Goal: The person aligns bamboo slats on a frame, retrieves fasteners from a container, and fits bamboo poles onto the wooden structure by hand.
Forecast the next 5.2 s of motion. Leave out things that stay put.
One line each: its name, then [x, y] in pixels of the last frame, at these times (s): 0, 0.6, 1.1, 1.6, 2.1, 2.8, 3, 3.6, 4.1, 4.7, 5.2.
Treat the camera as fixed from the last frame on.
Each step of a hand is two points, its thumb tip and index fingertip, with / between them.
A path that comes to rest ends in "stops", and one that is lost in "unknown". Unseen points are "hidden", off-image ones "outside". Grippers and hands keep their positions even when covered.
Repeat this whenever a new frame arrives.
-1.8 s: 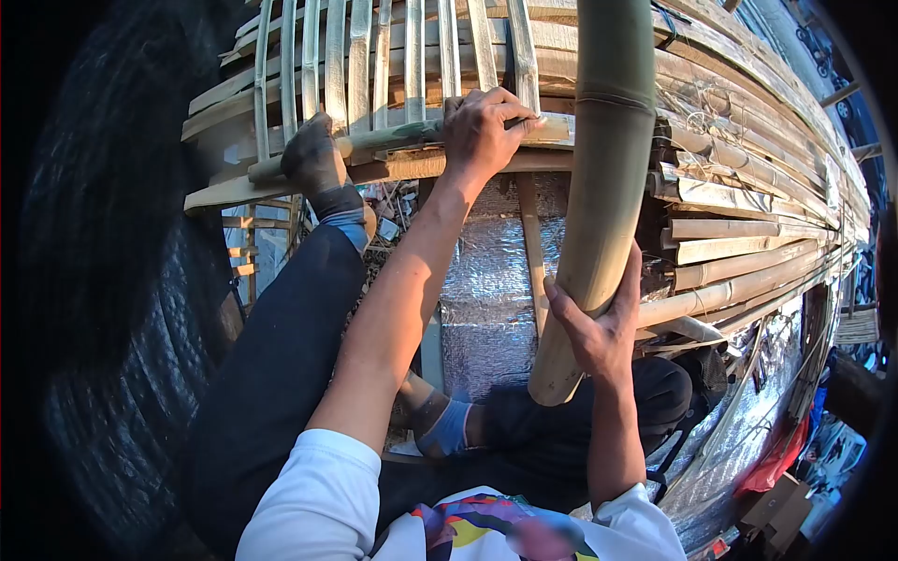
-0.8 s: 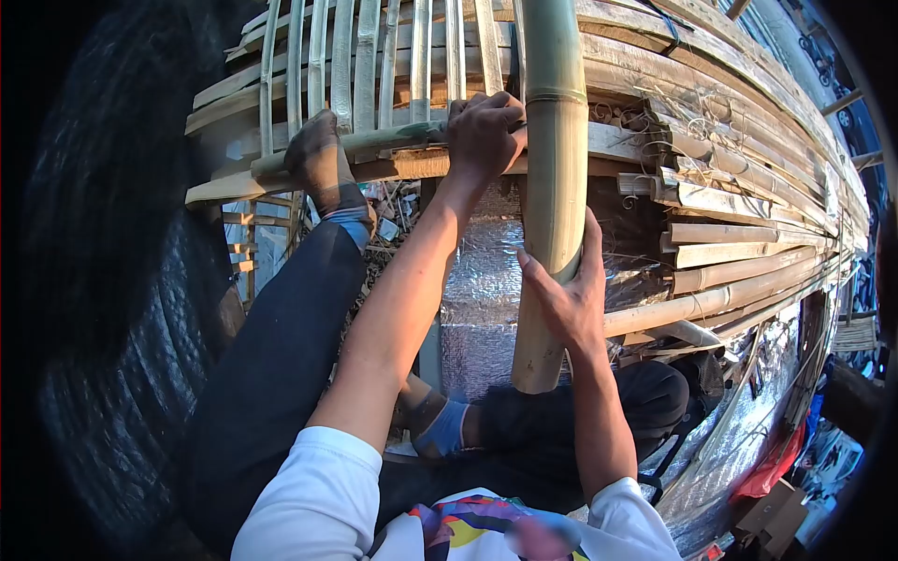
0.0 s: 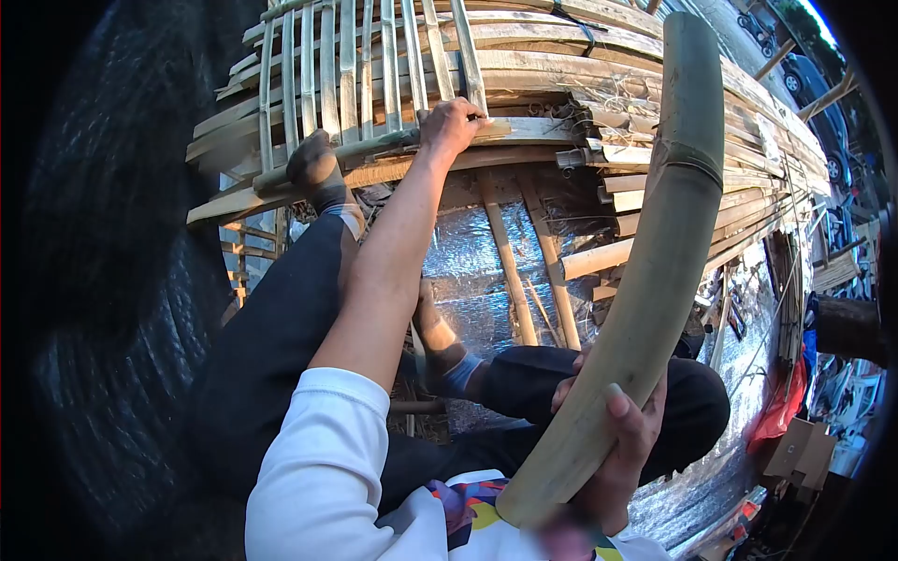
thick short bamboo tube: [662, 273] [635, 258] [588, 235] [550, 199] [513, 172] [497, 167] [518, 148] [514, 152] [526, 137] [494, 156] [512, 136]
slatted bamboo panel: [372, 59] [370, 63] [373, 69] [375, 70] [371, 72] [368, 79] [367, 87] [371, 85] [367, 98] [363, 108] [365, 109]
left hand: [491, 123]/[479, 117] [487, 124]/[479, 119] [490, 123]/[482, 119] [492, 125]/[480, 119] [489, 124]/[482, 122] [481, 119]/[476, 116] [489, 124]/[480, 121] [469, 133]/[462, 116] [462, 131]/[459, 126] [457, 133]/[452, 127] [458, 131]/[450, 128]
right hand: [609, 393]/[632, 325] [563, 398]/[595, 323] [533, 344]/[565, 295] [496, 264]/[548, 228] [482, 221]/[529, 191] [474, 209]/[517, 176] [488, 191]/[532, 159] [493, 190]/[537, 151] [503, 170]/[545, 134] [479, 196]/[518, 153] [487, 179]/[537, 138]

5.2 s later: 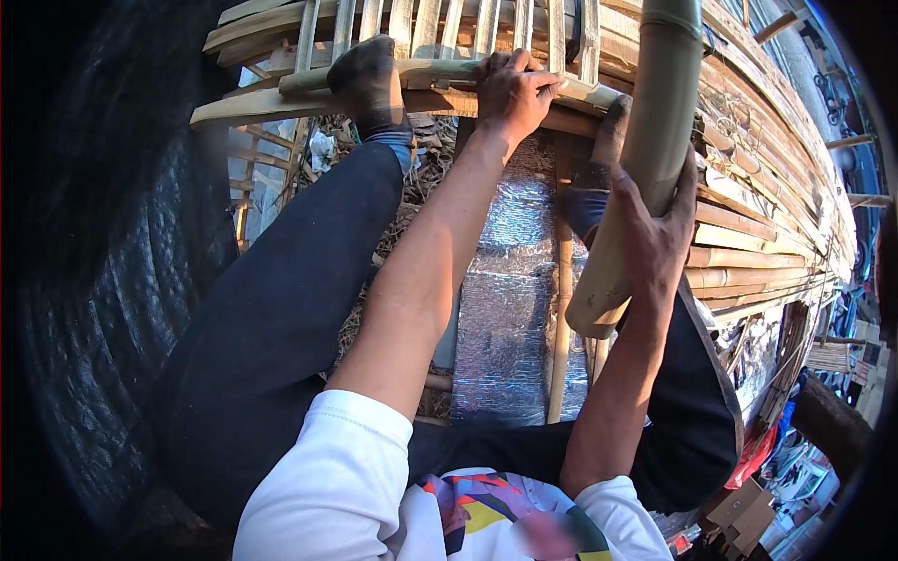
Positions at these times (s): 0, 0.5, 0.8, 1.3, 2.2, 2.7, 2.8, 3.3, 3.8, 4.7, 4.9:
thick short bamboo tube: [658, 129] [672, 128] [625, 138] [669, 128] [668, 164] [621, 144] [651, 137] [652, 139] [609, 154] [630, 147] [645, 144]
slatted bamboo panel: [452, 22] [451, 28] [452, 27] [453, 31] [458, 23] [455, 26] [452, 34] [450, 38] [451, 37] [451, 38] [448, 45]
left hand: [562, 86]/[554, 78] [562, 85]/[554, 79] [561, 85]/[553, 80] [554, 85]/[552, 82] [589, 88]/[586, 84] [592, 88]/[588, 87] [592, 87]/[588, 86] [591, 86]/[588, 85] [591, 90]/[589, 87] [594, 122]/[592, 87] [590, 122]/[592, 89]
right hand: [616, 170]/[678, 142] [626, 170]/[693, 143] [592, 182]/[655, 149] [623, 164]/[686, 141] [627, 205]/[680, 186] [594, 168]/[648, 138] [620, 154]/[668, 134] [616, 169]/[674, 141] [587, 181]/[647, 150] [600, 177]/[661, 144] [604, 177]/[674, 146]

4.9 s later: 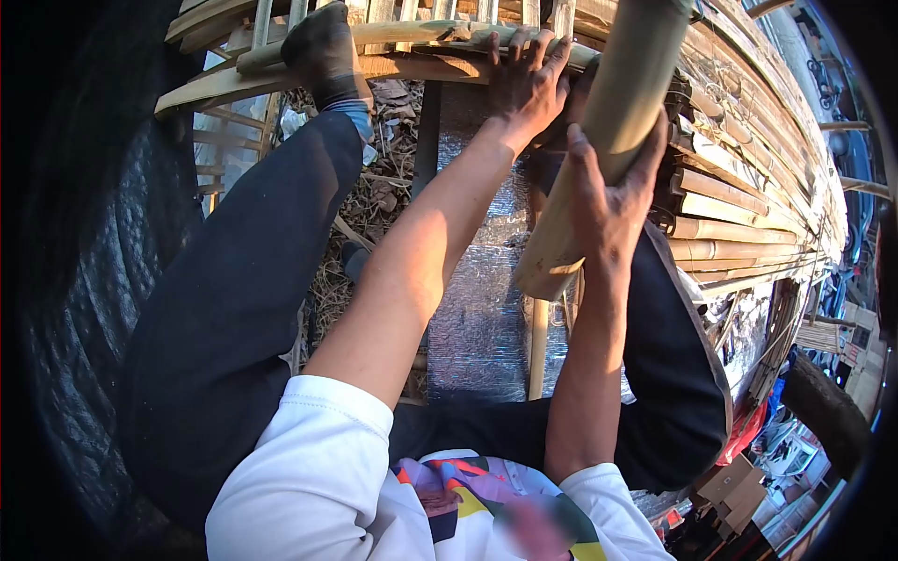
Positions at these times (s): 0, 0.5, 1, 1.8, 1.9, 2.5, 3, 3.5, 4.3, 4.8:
thick short bamboo tube: [624, 101] [597, 107] [654, 103] [667, 110] [581, 128] [675, 129] [604, 115] [598, 107] [586, 128] [608, 115]
right hand: [576, 136]/[658, 104] [565, 138]/[635, 105] [600, 129]/[680, 107] [603, 134]/[695, 115] [552, 158]/[624, 114] [625, 156]/[701, 142] [569, 154]/[647, 109] [566, 144]/[639, 96] [557, 159]/[629, 116] [575, 148]/[652, 102]

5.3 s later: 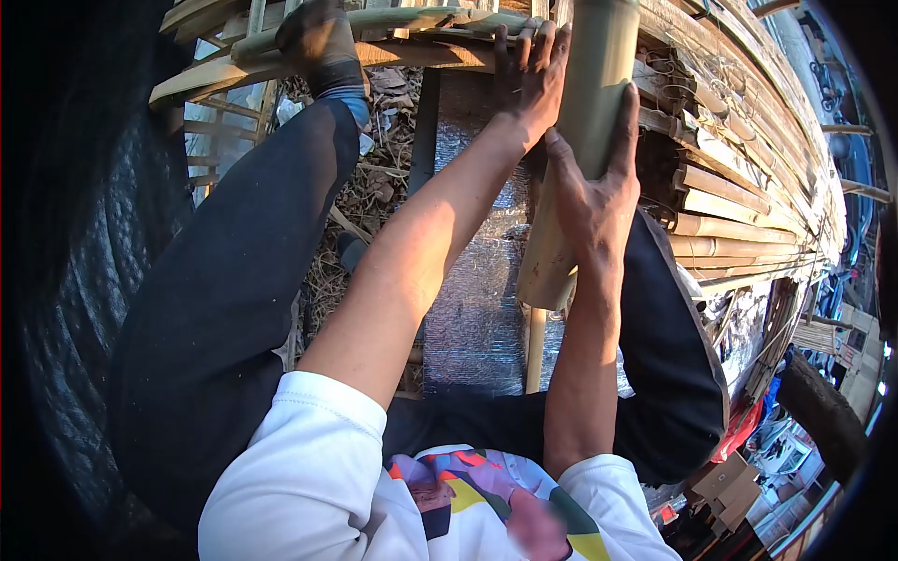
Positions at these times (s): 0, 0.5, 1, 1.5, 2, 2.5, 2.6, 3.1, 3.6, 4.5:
thick short bamboo tube: [591, 104] [645, 100] [659, 72] [616, 87] [640, 88] [564, 91] [563, 84] [588, 98] [638, 75] [615, 81]
slatted bamboo panel: [404, 11] outside [386, 16] [389, 11] [377, 18] [386, 10] [383, 1] [380, 15] [380, 18] outside
left hand: [558, 68]/[564, 29] [494, 56]/[517, 13] [494, 52]/[499, 4] [492, 49]/[499, 4] [483, 50]/[488, 4] [482, 51]/[491, 4] [483, 48]/outside [480, 51]/[491, 2] stops
right hand: [557, 142]/[635, 87] [599, 121]/[689, 88] [593, 86]/[726, 61] [555, 128]/[666, 91] [542, 114]/[678, 89] [518, 130]/[600, 84] [522, 117]/[605, 69] [539, 127]/[639, 92] [571, 80]/[702, 64] [556, 100]/[667, 83]

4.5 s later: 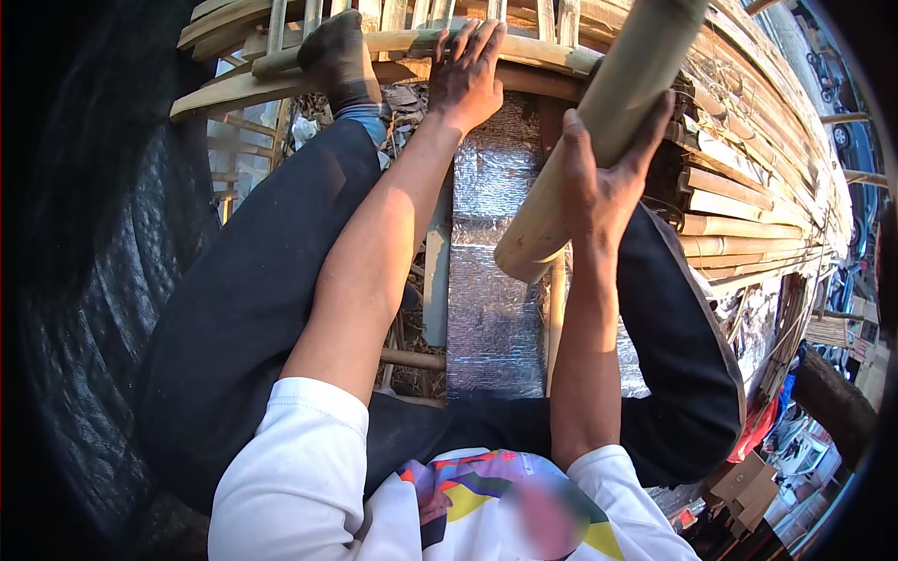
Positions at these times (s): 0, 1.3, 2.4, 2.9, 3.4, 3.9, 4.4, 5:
thick short bamboo tube: [622, 98] [826, 325] [793, 253] [761, 234] [746, 233] [696, 202] [689, 198] [662, 183]
slatted bamboo panel: [421, 11] outside outside outside outside outside [455, 3] [422, 2]
left hand: [492, 74]/[504, 25] outside outside outside [426, 109]/[562, 50] [464, 146]/[543, 114] [465, 146]/[541, 119] [476, 140]/[542, 116]
right hand: [571, 118]/[667, 97] [805, 317]/[803, 290] [736, 261]/[771, 240] [712, 247]/[744, 220] [708, 247]/[739, 227] [661, 225]/[698, 210] [650, 225]/[691, 205] [623, 221]/[675, 196]

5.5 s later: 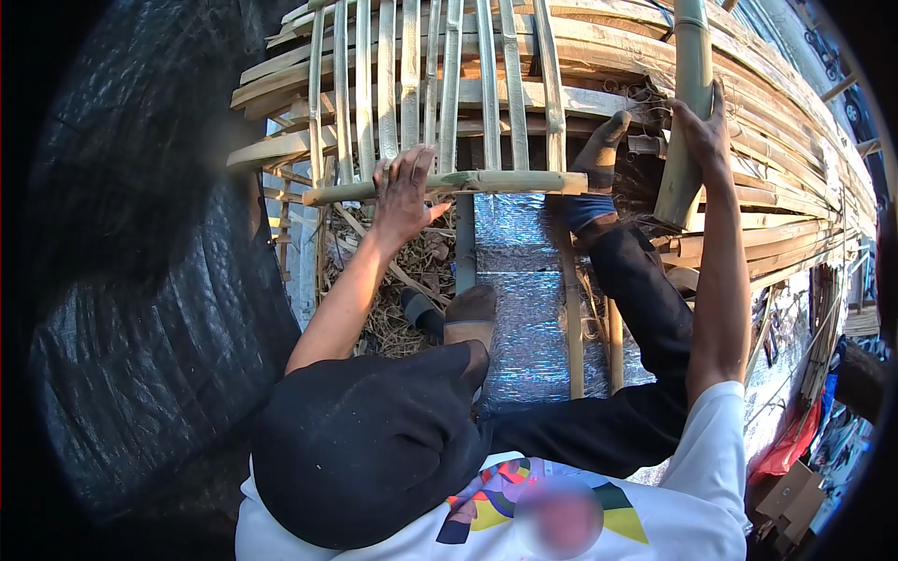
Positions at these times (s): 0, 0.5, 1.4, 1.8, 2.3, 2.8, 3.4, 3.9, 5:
thick short bamboo tube: [692, 101] [649, 74] [640, 50] stops
slatted bamboo panel: [432, 79] [437, 83] [435, 75] [434, 80] [435, 74] [435, 72] [434, 73] [434, 76] [433, 46]
left hand: [446, 207]/[432, 148] [440, 205]/[437, 153] [405, 211]/[381, 160] [400, 207]/[377, 157] [384, 204]/[373, 163] [365, 199]/[377, 173] [353, 209]/[355, 168] [348, 207]/[356, 171] [338, 202]/[348, 160]
right hand: [674, 102]/[713, 86] [633, 69]/[664, 42] [459, 204]/[447, 155] [465, 194]/[451, 154] [470, 192]/[458, 154] [471, 193]/[459, 155] [473, 196]/[457, 151] [466, 191]/[458, 159] [494, 153]/[482, 125]

